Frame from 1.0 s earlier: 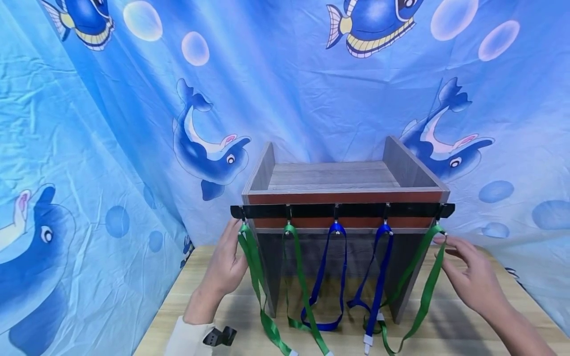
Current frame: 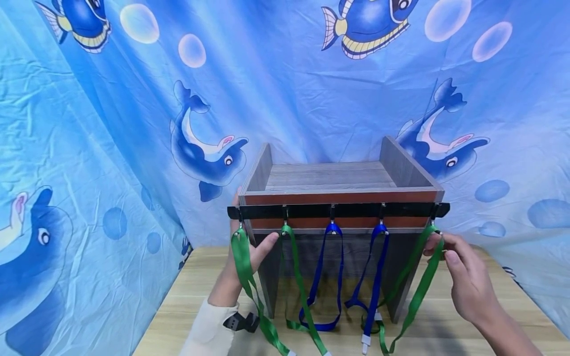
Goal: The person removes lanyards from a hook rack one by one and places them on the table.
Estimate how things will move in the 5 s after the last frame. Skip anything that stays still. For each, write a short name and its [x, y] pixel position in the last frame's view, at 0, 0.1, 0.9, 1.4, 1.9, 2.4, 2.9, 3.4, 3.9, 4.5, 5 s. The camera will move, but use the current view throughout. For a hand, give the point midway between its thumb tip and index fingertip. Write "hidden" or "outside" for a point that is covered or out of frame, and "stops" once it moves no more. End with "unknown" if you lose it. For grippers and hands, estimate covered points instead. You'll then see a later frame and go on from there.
green lanyard: [420, 289] [419, 288] [421, 287] [421, 288] [422, 289] [419, 288] [409, 275] [410, 274] [446, 278] [474, 263] [492, 227]
left hand: [254, 209] [250, 203] [247, 189] [242, 201] [247, 200] unknown
right hand: [439, 246] [437, 247] [431, 257] [430, 257] [431, 253] [415, 248] [407, 266] [406, 264] [456, 263] [485, 223] [504, 185]

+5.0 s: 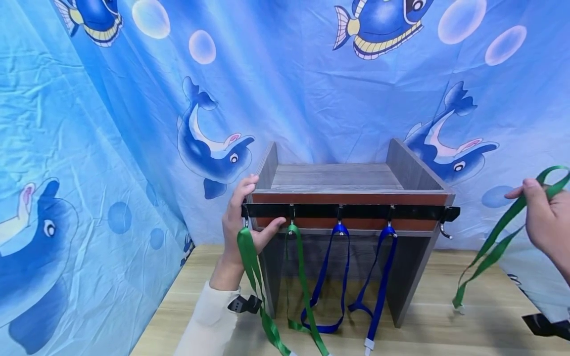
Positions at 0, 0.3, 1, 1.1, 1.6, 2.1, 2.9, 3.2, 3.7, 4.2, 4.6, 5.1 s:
green lanyard: [503, 232] [492, 213] [475, 204] [469, 206] [438, 241] [431, 257] [441, 259] stops
right hand: [516, 191] [518, 177] [489, 181] [479, 190] [446, 231] [436, 251] [445, 253] [446, 249] [455, 236] [469, 256] [430, 262] [394, 259]

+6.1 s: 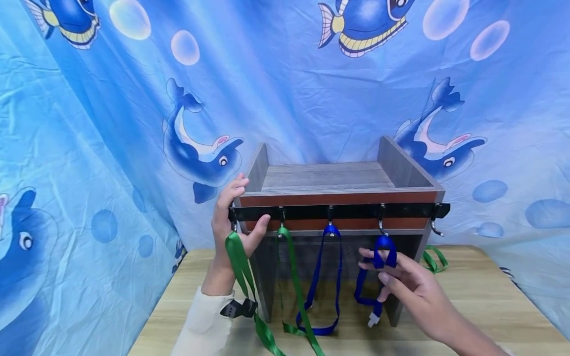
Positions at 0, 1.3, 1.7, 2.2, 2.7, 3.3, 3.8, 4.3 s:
blue lanyard: [378, 272] [428, 267] [445, 265] [452, 255] [448, 240] [451, 239] [437, 252] [431, 265]
right hand: [374, 262] [426, 250] [449, 243] [457, 229] [457, 212] [454, 212] [442, 230] [432, 253]

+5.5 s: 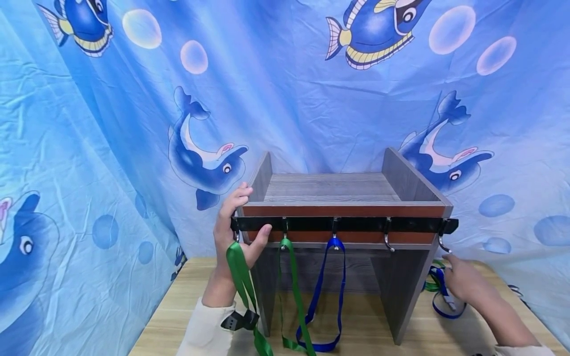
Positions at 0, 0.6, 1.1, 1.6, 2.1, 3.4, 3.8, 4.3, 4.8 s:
blue lanyard: [328, 294] [328, 294] [328, 294] [328, 294] [328, 294] [331, 284] [339, 307] [353, 306] [379, 307]
right hand: [447, 264] [454, 250] [466, 262] [400, 279] [348, 277] [325, 281] [337, 278] [349, 276] [377, 273]

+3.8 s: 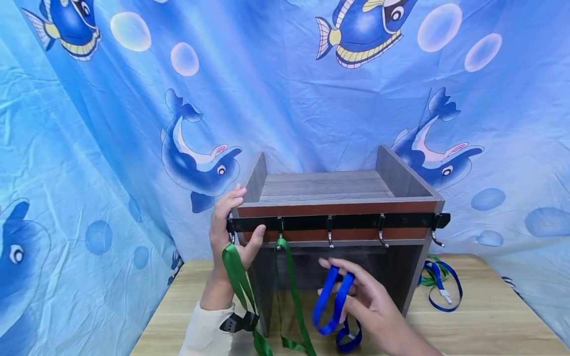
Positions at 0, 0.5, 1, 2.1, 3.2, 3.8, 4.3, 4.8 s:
blue lanyard: [335, 305] [349, 303] [374, 303] [464, 297] [459, 257] [450, 257] [447, 251] [439, 262]
right hand: [333, 276] [345, 273] [372, 270] [471, 261] [465, 225] [458, 221] [455, 218] [442, 232]

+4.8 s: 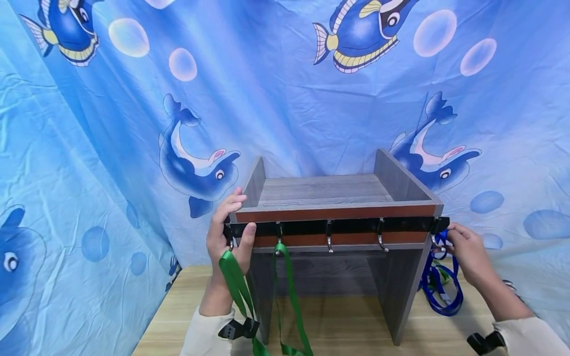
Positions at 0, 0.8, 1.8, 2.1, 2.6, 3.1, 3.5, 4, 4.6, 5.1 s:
blue lanyard: [438, 265] [435, 283] [441, 286] stops
right hand: [441, 235] [430, 262] [432, 267] [430, 268] [437, 269] [440, 279] [419, 282] [381, 294] [341, 293] [320, 292]

